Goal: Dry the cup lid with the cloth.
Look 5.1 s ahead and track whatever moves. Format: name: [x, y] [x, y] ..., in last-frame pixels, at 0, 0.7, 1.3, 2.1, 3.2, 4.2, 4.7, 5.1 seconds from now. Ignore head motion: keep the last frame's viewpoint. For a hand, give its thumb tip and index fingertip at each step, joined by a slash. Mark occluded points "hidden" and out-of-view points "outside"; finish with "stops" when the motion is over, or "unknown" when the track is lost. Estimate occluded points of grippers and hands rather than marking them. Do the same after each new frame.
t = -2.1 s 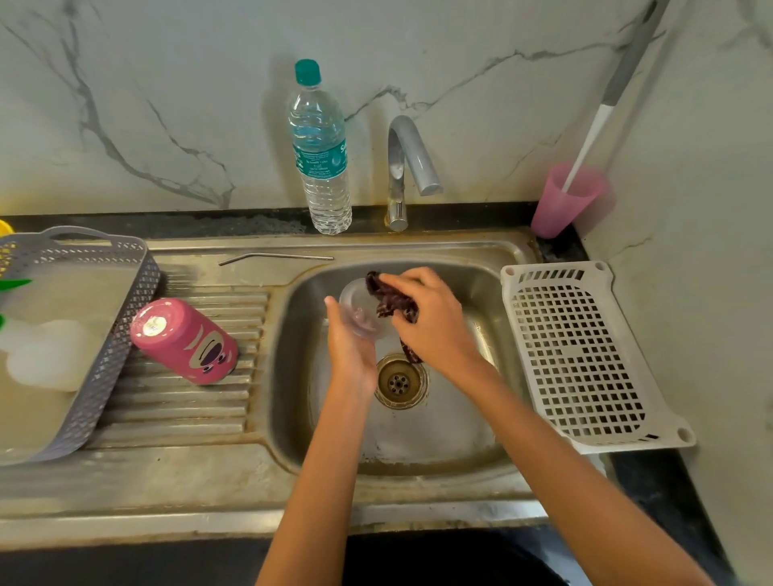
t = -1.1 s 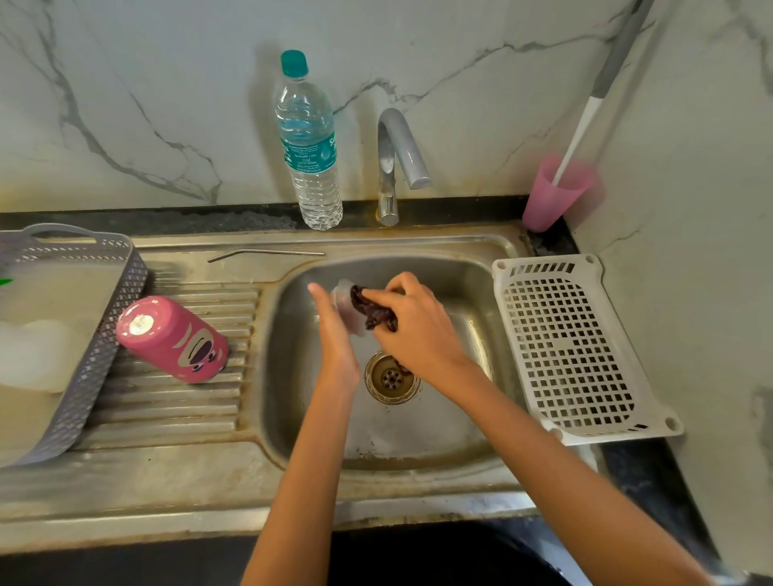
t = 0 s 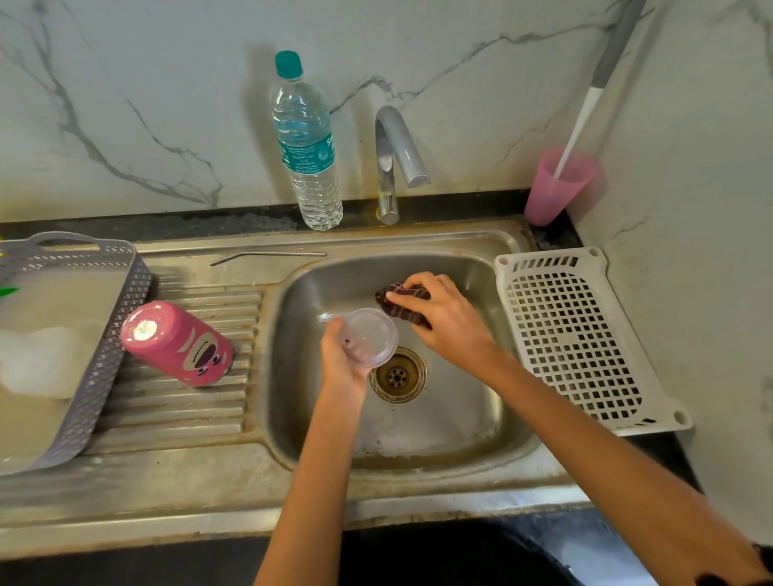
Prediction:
clear plastic cup lid: [368, 337] [360, 328] [377, 330] [377, 323] [380, 323] [370, 327] [367, 330] [359, 313]
dark checked cloth: [405, 303] [413, 340] [383, 328] [399, 344] [411, 352] [398, 302] [394, 308] [409, 331]
left hand: [347, 316]/[362, 319] [339, 305]/[362, 308] [378, 301]/[406, 309] [378, 292]/[403, 296] [394, 291]/[407, 291] [359, 289]/[388, 304] [353, 299]/[383, 300] [339, 286]/[370, 283]
right hand: [411, 321]/[392, 293] [380, 344]/[384, 309] [392, 345]/[378, 321] [381, 316]/[382, 309] [387, 336]/[376, 327] [406, 303]/[383, 288] [392, 305]/[371, 293] [399, 306]/[388, 290]

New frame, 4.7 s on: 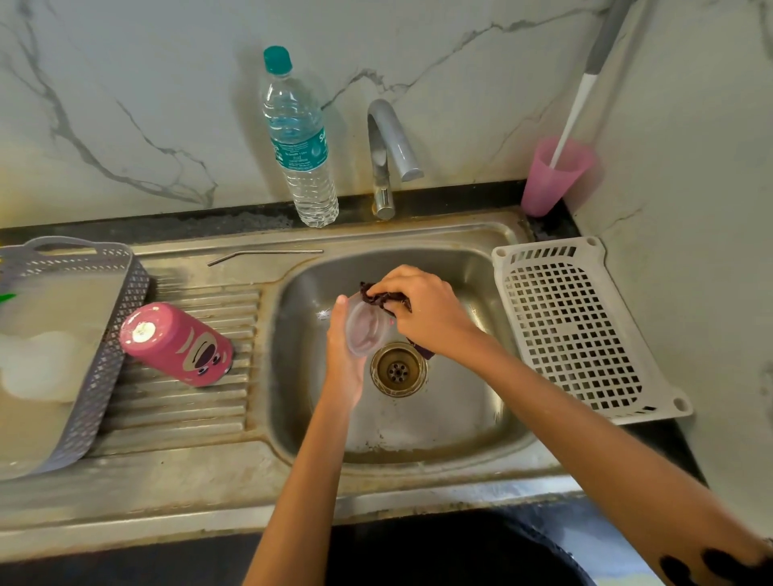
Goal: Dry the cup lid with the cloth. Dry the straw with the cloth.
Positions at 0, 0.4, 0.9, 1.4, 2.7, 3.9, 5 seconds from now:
clear plastic cup lid: [365, 326] [357, 309] [362, 308] [337, 303] [224, 288] stops
bent metal straw: [266, 251] [266, 251] [266, 251] [266, 251] [288, 250] [409, 285] [357, 333]
dark checked cloth: [391, 303] [407, 326] [401, 332] [378, 348] [380, 345] [405, 305] [401, 331]
left hand: [350, 295]/[381, 296] [336, 282]/[367, 279] [349, 274]/[362, 278] [322, 268]/[322, 283] [281, 251]/[281, 248] [377, 302]/[387, 294] [365, 324]/[367, 324]
right hand: [390, 300]/[368, 289] [396, 301]/[386, 285] [390, 308]/[387, 291] [366, 332]/[354, 316] [366, 325]/[360, 308] [413, 327]/[396, 293] [397, 288]/[382, 296]

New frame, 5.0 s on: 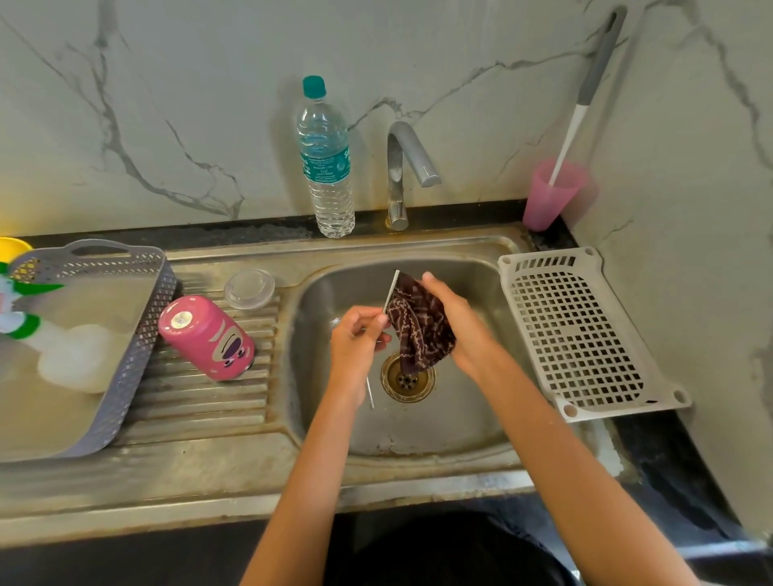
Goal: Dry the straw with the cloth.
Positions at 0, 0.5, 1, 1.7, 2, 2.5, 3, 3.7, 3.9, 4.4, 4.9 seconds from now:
bent metal straw: [379, 321] [386, 325] [395, 331] [376, 306] [382, 300] [354, 262] [373, 289] [386, 296] [379, 291] [346, 224] [255, 249]
dark checked cloth: [419, 323] [429, 316] [425, 315] [410, 358] [418, 363] [423, 368] [423, 294] [406, 299] [401, 316] [404, 378] [404, 345]
left hand: [384, 318]/[386, 318] [398, 306]/[406, 308] [407, 258]/[413, 257] [366, 224]/[374, 231] [381, 253]/[387, 249] [345, 236]/[348, 229] [378, 281]/[377, 274] [384, 290]/[388, 280] [376, 278]/[380, 270] [338, 239]/[345, 233] [287, 249]/[298, 241]
right hand: [416, 282]/[402, 291] [408, 278]/[409, 278] [398, 282]/[394, 281] [375, 339]/[374, 335] [384, 341]/[385, 335] [387, 349]/[388, 344] [398, 267]/[414, 256] [392, 266]/[400, 266] [379, 291]/[389, 284] [380, 362]/[385, 349] [382, 323]/[391, 313]

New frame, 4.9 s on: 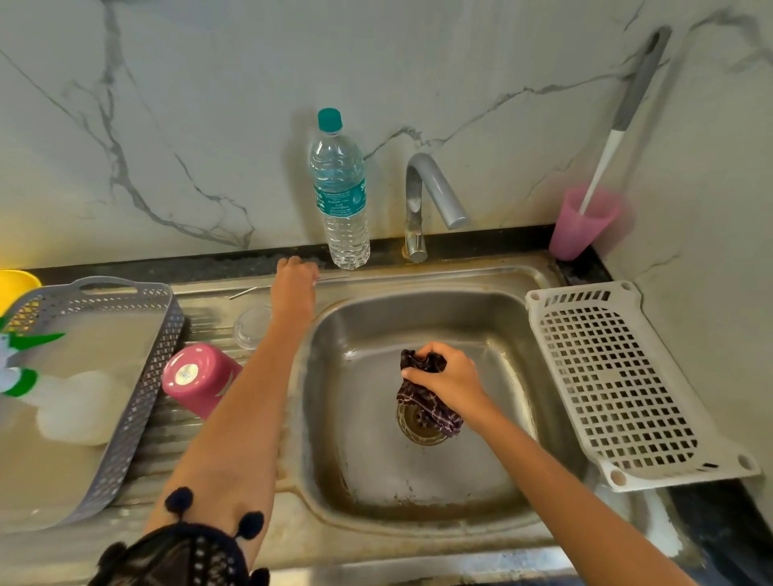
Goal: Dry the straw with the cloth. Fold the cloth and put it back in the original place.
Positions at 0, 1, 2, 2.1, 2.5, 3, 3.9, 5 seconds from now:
bent metal straw: [266, 286] [284, 300] stops
dark checked cloth: [426, 394] [438, 371] [427, 389] [430, 385] [435, 380] [419, 397] [431, 381] [619, 324]
left hand: [299, 284]/[310, 275] [425, 358]/[423, 355] [386, 354]/[416, 365] [398, 373]/[414, 374] [421, 351]/[424, 357] [417, 355]/[404, 355] [399, 325]/[374, 318] [580, 332]/[557, 293]
right hand: [402, 369]/[412, 357] [445, 332]/[437, 325] [439, 341]/[443, 337] [446, 335]/[446, 331] [457, 328]/[442, 333] [435, 372]/[450, 325] [427, 366]/[430, 346] [620, 306]/[642, 290]

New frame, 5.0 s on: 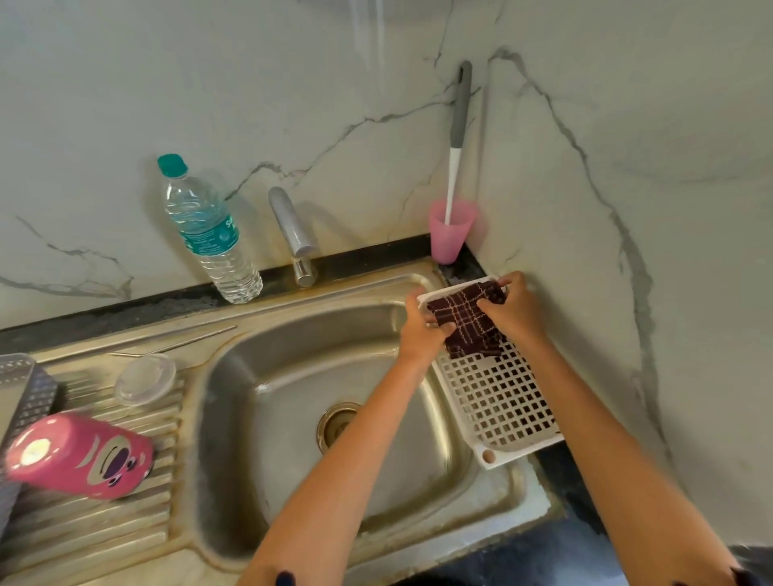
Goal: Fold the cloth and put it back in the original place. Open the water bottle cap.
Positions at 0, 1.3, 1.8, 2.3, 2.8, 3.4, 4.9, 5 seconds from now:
clear water bottle with teal label: [211, 237] [211, 237] [211, 237] [210, 237] [220, 281] [257, 357] [229, 370] [230, 367]
teal bottle cap: [173, 166] [173, 166] [173, 166] [173, 166] [179, 210] [214, 289] [257, 282] [257, 282]
left hand: [452, 329]/[430, 297] [420, 328]/[407, 326] [264, 309]/[230, 305] [241, 234]/[183, 222] [251, 281]/[206, 261] [284, 361]/[241, 331] [254, 371]/[222, 351] [256, 367]/[222, 347]
right hand: [482, 301]/[498, 283] [477, 314]/[476, 300] [341, 320]/[334, 318] [216, 220]/[214, 216] [163, 212]/[190, 191] [216, 303]/[203, 275] [281, 328]/[259, 305] [277, 390]/[260, 344]

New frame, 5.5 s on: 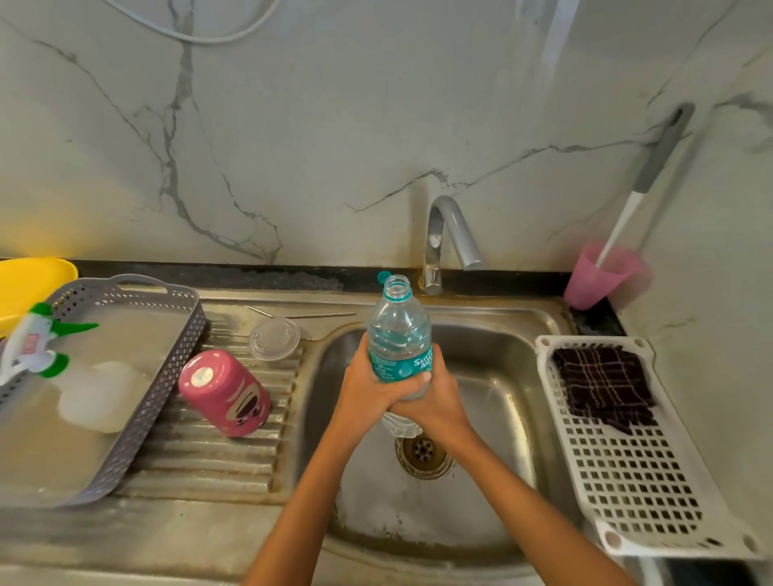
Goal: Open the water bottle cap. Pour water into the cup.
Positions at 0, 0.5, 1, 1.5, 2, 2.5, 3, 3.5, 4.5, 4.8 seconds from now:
clear water bottle with teal label: [401, 359] [403, 389] [405, 389] [425, 388] [457, 385] [497, 346] [499, 327] stops
pink cartoon tumbler: [225, 393] [225, 393] [238, 407] [258, 393] [354, 391] [383, 360] [381, 359] [390, 371] [380, 378] [379, 379]
left hand: [426, 380]/[397, 332] [299, 416]/[298, 353] [228, 414]/[264, 348] [232, 410]/[248, 358] [376, 442]/[343, 361] [402, 409]/[374, 334] [399, 405]/[374, 331] [403, 417]/[381, 340] [398, 425]/[372, 350] [395, 427]/[371, 354]
right hand: [371, 397]/[405, 345] [379, 427]/[404, 376] [378, 422]/[407, 371] [396, 425]/[425, 377] [430, 416]/[458, 355] [484, 386]/[491, 315] [492, 360]/[492, 292] [489, 348]/[493, 292] stops

